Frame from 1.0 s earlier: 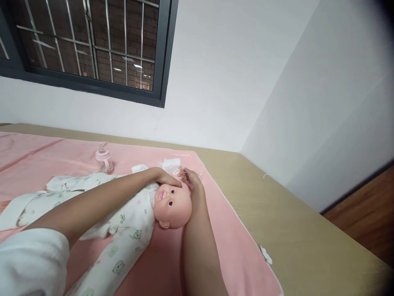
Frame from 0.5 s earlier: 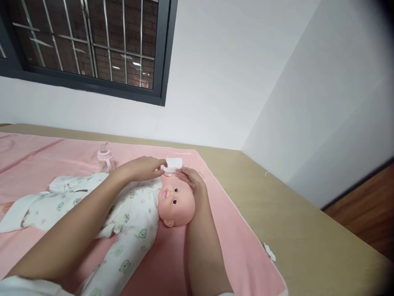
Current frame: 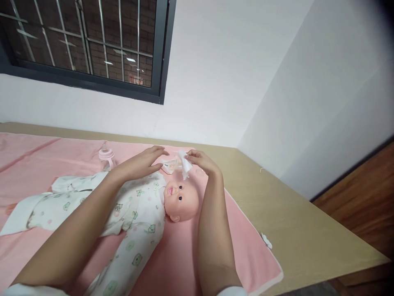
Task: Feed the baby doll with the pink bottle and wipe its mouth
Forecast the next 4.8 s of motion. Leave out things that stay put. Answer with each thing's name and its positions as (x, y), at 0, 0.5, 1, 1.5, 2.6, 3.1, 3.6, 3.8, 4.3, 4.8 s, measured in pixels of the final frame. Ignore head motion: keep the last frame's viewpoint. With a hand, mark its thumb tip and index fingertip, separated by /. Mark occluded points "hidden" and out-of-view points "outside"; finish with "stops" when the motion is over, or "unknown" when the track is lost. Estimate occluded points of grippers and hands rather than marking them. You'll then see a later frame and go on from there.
white wipe cloth: (184, 164) (165, 178) (155, 173) (155, 189) (158, 192) (159, 190) (161, 188) (162, 188) (164, 193) (164, 190)
left hand: (163, 164)/(169, 155) (160, 177)/(167, 162) (158, 169)/(157, 169) (165, 186)/(156, 183) (165, 189)/(163, 188) (165, 183)/(165, 184) (166, 180)/(170, 183) (166, 179)/(171, 181) (168, 187)/(171, 189) (168, 183)/(170, 186)
right hand: (184, 157)/(187, 159) (163, 168)/(162, 168) (174, 153)/(170, 150) (181, 167)/(177, 166) (178, 169)/(177, 166) stops

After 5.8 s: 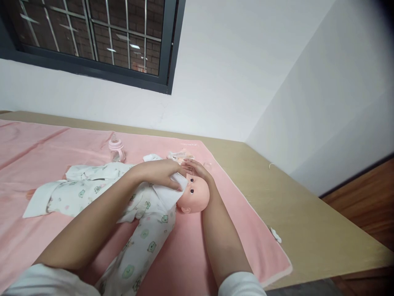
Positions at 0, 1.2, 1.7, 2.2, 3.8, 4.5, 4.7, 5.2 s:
white wipe cloth: (172, 190) (170, 186) (172, 182) (174, 181) (171, 153) (194, 165) (196, 164) (183, 153)
left hand: (180, 187)/(185, 186) (177, 178)/(182, 181) (178, 174)/(181, 177) (180, 171)/(186, 173) (171, 147)/(176, 147) (112, 126)/(113, 127) (101, 133)/(103, 134) (108, 143)/(106, 144)
right hand: (186, 162)/(185, 160) (185, 163)/(185, 160) (185, 162)/(185, 160) (186, 162)/(185, 160) (178, 148)/(173, 137) (205, 160)/(202, 157) (206, 160)/(201, 159) (189, 157)/(188, 150)

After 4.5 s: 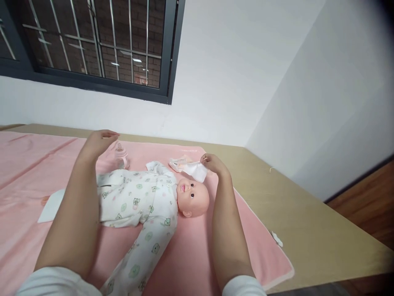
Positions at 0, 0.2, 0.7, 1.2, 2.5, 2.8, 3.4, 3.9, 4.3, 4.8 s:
white wipe cloth: (195, 170) (196, 170) (183, 159) (179, 158) (181, 161) stops
pink baby bottle: (121, 157) (121, 157) (122, 157) (121, 157) (122, 157) (128, 148) (165, 153) (171, 151) (209, 152) (212, 166)
clear bottle cap: hidden hidden hidden hidden (210, 170) (209, 143) (172, 141) (178, 139) (217, 143) (216, 158)
left hand: (119, 136)/(120, 137) (109, 143)/(110, 144) (114, 152)/(112, 152) (117, 160)/(121, 150) (125, 161)/(121, 153) (133, 152)/(130, 143) (166, 159)/(169, 139) (172, 159)/(166, 129) (168, 167)/(155, 176) (146, 180)/(140, 182)
right hand: (205, 165)/(202, 163) (206, 165)/(201, 164) (190, 163)/(189, 157) (188, 165)/(187, 157) (207, 167)/(215, 162) (201, 147)/(211, 137) (165, 149)/(171, 128) (166, 149)/(188, 120) (208, 150)/(227, 135) (210, 163)/(222, 155)

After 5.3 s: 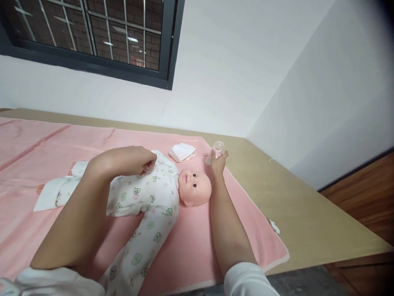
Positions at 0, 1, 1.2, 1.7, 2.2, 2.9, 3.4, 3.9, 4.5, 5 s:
pink baby bottle: (214, 155) (214, 156) (214, 156) (214, 156) (214, 156) (215, 155) (203, 139) (179, 145) (175, 146) (156, 138)
clear bottle cap: (219, 147) (219, 147) (219, 147) (219, 147) (219, 147) (220, 147) (214, 127) (188, 131) (188, 131) (206, 129)
left hand: (135, 170)/(141, 171) (155, 159)/(157, 154) (155, 159)/(155, 159) (164, 164)/(154, 161) (161, 166)/(152, 162) (164, 165)/(151, 167) (173, 154)/(175, 151) (180, 152)/(181, 134) (175, 150)/(179, 138) (157, 141)/(158, 124)
right hand: (213, 151)/(226, 150) (227, 159)/(223, 160) (229, 159)/(224, 161) (228, 158)/(224, 160) (223, 148)/(228, 143) (214, 151)/(223, 142) (208, 133)/(220, 118) (178, 142)/(190, 121) (180, 139)/(188, 129) (201, 134)/(208, 124)

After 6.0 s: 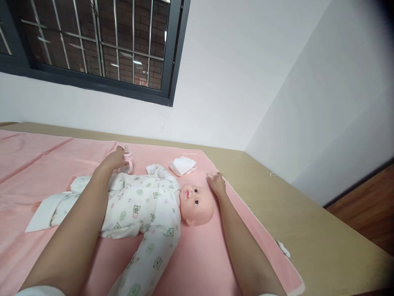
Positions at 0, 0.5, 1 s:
left hand: (126, 164)/(124, 152) (125, 165)/(123, 152) (120, 153)/(109, 133)

